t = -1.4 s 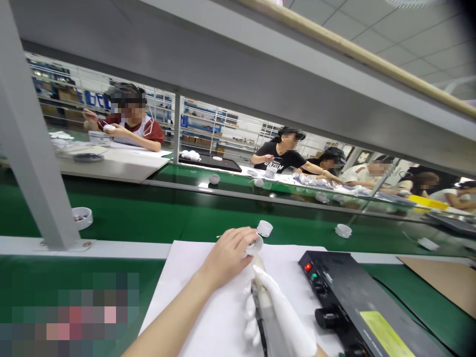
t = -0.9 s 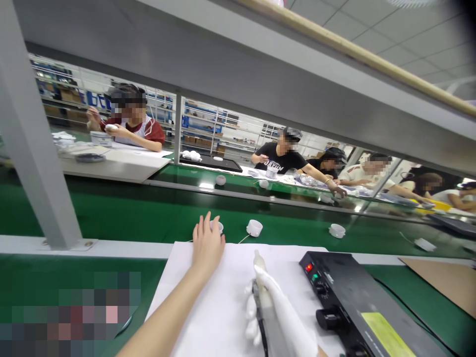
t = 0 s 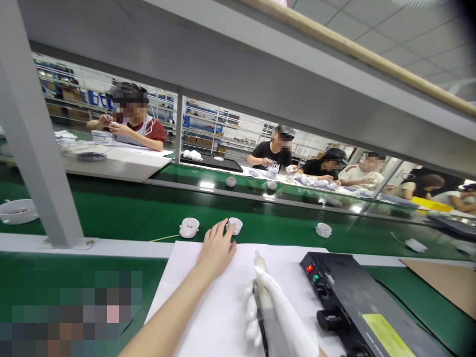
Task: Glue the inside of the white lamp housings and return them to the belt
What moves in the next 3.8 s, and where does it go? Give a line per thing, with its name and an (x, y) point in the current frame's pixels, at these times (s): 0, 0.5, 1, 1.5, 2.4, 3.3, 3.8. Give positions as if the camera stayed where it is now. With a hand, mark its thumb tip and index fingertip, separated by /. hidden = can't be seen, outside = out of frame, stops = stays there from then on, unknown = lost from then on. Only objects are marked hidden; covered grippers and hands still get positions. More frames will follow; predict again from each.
white round lamp housing: (235, 226) (228, 228) (239, 228) (243, 232) (249, 235) (264, 247) (264, 248)
left hand: (231, 241)/(236, 227) (226, 237)/(228, 236) (237, 237)/(237, 237) (241, 239)/(240, 239) (245, 244)/(244, 245) (259, 255)/(261, 255) (260, 256)/(259, 258)
right hand: (250, 279)/(240, 294) (250, 279)/(241, 293) (250, 280)/(241, 294) (250, 279)/(241, 294) (253, 276)/(243, 291) (257, 270)/(247, 287) (257, 271)/(247, 285)

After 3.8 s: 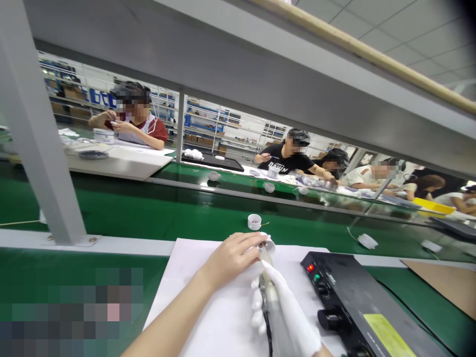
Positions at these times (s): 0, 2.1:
left hand: (261, 255)/(260, 258) (260, 255)/(264, 244)

